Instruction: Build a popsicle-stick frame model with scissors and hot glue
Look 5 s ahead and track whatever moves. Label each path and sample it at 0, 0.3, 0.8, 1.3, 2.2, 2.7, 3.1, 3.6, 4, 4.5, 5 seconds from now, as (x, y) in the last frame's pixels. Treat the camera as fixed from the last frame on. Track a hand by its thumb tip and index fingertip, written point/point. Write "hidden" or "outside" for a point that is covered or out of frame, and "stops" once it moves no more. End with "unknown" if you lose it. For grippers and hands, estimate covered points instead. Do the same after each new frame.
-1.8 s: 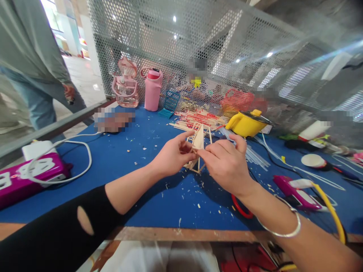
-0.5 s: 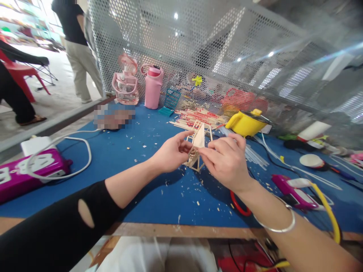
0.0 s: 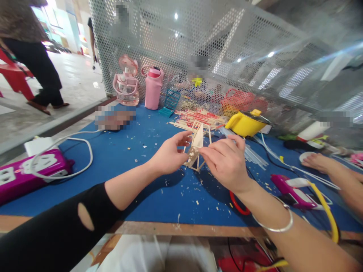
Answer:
scissors with red and yellow handles: (238, 203) (238, 203) (245, 189) outside outside outside (217, 268) outside outside outside outside
small wooden stick piece: (196, 149) (211, 193) (204, 202) (227, 227) (230, 249) (214, 236) hidden hidden hidden (213, 235) (223, 242)
left hand: (186, 156)/(192, 133) (211, 195)/(214, 202) (209, 204)/(202, 198) (234, 233)/(224, 229) (234, 256)/(237, 260) (215, 241)/(216, 244) (207, 241)/(213, 244) (208, 241)/(213, 243) (215, 256)/(225, 264) (215, 237)/(214, 242) (215, 249)/(221, 250)
right hand: (205, 153)/(201, 153) (218, 197)/(214, 198) (241, 192)/(250, 184) outside/(229, 248) outside/(220, 248) outside/(208, 242) outside/(219, 248) outside outside/(214, 268) outside (241, 270)/(240, 262)

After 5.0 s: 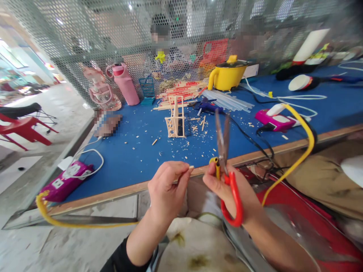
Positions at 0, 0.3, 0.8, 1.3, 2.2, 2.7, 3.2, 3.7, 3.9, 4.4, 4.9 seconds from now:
scissors with red and yellow handles: (225, 172) (217, 156) (214, 147) (196, 161) (195, 161) (196, 163) (199, 163) (207, 150) (207, 139) (199, 147) (188, 162)
small wooden stick piece: (191, 167) (189, 167) (186, 160) (174, 147) (176, 153) (178, 153) (179, 153) (180, 153) (183, 155) (172, 151) (168, 150)
left hand: (188, 173)/(189, 171) (184, 171)/(189, 171) (183, 164)/(187, 161) (171, 148)/(176, 151) (174, 154)/(179, 158) (177, 157)/(179, 166) (177, 158)/(182, 162) (181, 154)/(182, 154) (182, 158)/(182, 157) (172, 153)/(172, 150) (168, 151)/(169, 150)
right hand: (201, 175)/(208, 174) (190, 163)/(200, 161) (187, 157)/(196, 155) (183, 176)/(189, 160) (187, 176)/(195, 158) (191, 178)/(196, 158) (190, 180)/(204, 164) (190, 156)/(198, 161) (186, 151)/(189, 154) (181, 158)/(189, 154) (179, 180)/(183, 160)

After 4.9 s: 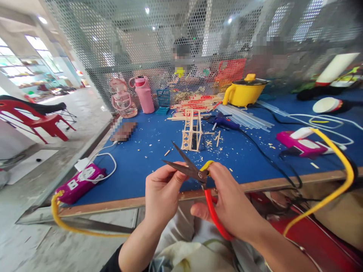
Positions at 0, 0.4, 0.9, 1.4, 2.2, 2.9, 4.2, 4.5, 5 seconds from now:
scissors with red and yellow handles: (205, 181) (205, 181) (203, 181) (209, 183) (203, 185) (260, 163) (230, 163) stops
small wooden stick piece: (187, 167) (185, 168) (186, 170) (184, 165) (182, 166) (180, 167) (190, 144) (185, 134) (186, 133)
left hand: (187, 169)/(187, 167) (185, 170)/(186, 166) (176, 175)/(184, 168) (181, 166)/(181, 163) (178, 173)/(184, 170) (180, 168)/(182, 169) (183, 147)/(187, 140) (188, 141)/(181, 120) (188, 137)/(182, 119)
right hand: (194, 200)/(200, 179) (193, 204)/(200, 178) (191, 202)/(203, 184) (194, 199)/(203, 186) (191, 202)/(207, 192) (258, 162)/(276, 176) (194, 141)/(193, 144) (193, 133)/(188, 135) (193, 134)/(189, 135)

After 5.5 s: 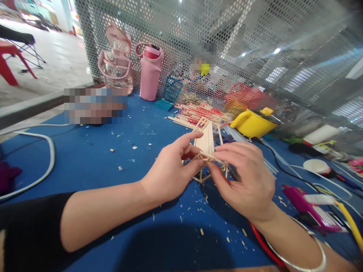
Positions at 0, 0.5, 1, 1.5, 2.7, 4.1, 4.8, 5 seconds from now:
wooden stick frame model: (206, 149) (207, 149) (207, 149) (206, 150) (207, 159) (203, 167) stops
left hand: (202, 161)/(204, 135) (205, 160)/(203, 135) (206, 162)/(203, 135) (205, 165)/(202, 137) (216, 152)/(223, 140) (222, 149)/(222, 152) (218, 138)/(214, 152) (218, 140)/(212, 156)
right hand: (214, 165)/(214, 155) (211, 161)/(214, 149) (212, 164)/(214, 148) (223, 165)/(226, 148) (236, 128)/(228, 128) (225, 133)/(211, 142) (225, 138)/(217, 99) (213, 133)/(208, 111)

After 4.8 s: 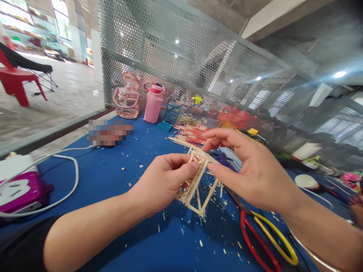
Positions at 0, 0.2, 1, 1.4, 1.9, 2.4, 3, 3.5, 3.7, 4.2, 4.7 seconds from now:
wooden stick frame model: (197, 181) (198, 182) (198, 182) (197, 177) (196, 175) (195, 175) (195, 174) (190, 173) (189, 167) (187, 166) (178, 153)
left hand: (205, 162)/(205, 170) (205, 162)/(204, 173) (196, 183)/(212, 168) (196, 168)/(198, 147) (196, 166)/(195, 144) (194, 165)/(194, 142) (186, 156)/(189, 142) (181, 151)/(184, 141) (179, 144)/(180, 137) (186, 151)/(179, 133) (182, 164)/(182, 139)
right hand: (211, 161)/(203, 137) (203, 157)/(199, 143) (205, 156)/(205, 141) (204, 151)/(204, 137) (204, 155)/(203, 137) (201, 155)/(203, 135) (195, 150)/(193, 135) (192, 147)/(193, 131) (189, 141)/(188, 125) (189, 139)/(189, 118) (186, 162)/(187, 146)

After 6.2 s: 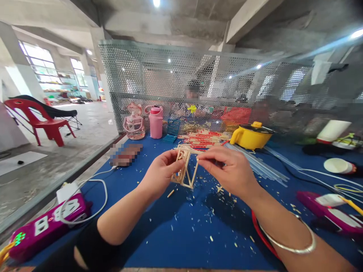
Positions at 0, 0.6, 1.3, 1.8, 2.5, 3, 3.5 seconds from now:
wooden stick frame model: (185, 167) (186, 171) (187, 174) stops
left hand: (189, 160)/(188, 155) (191, 165)/(192, 159) (190, 159)/(192, 163) (190, 160)/(194, 163) (184, 163)/(192, 163) (190, 170)/(194, 165) (191, 165)/(192, 166)
right hand: (202, 162)/(198, 162) (189, 156)/(186, 158) (188, 157)/(192, 163) (192, 154)/(180, 150) (187, 158)/(184, 140) (187, 156)/(184, 140) (187, 156)/(183, 143)

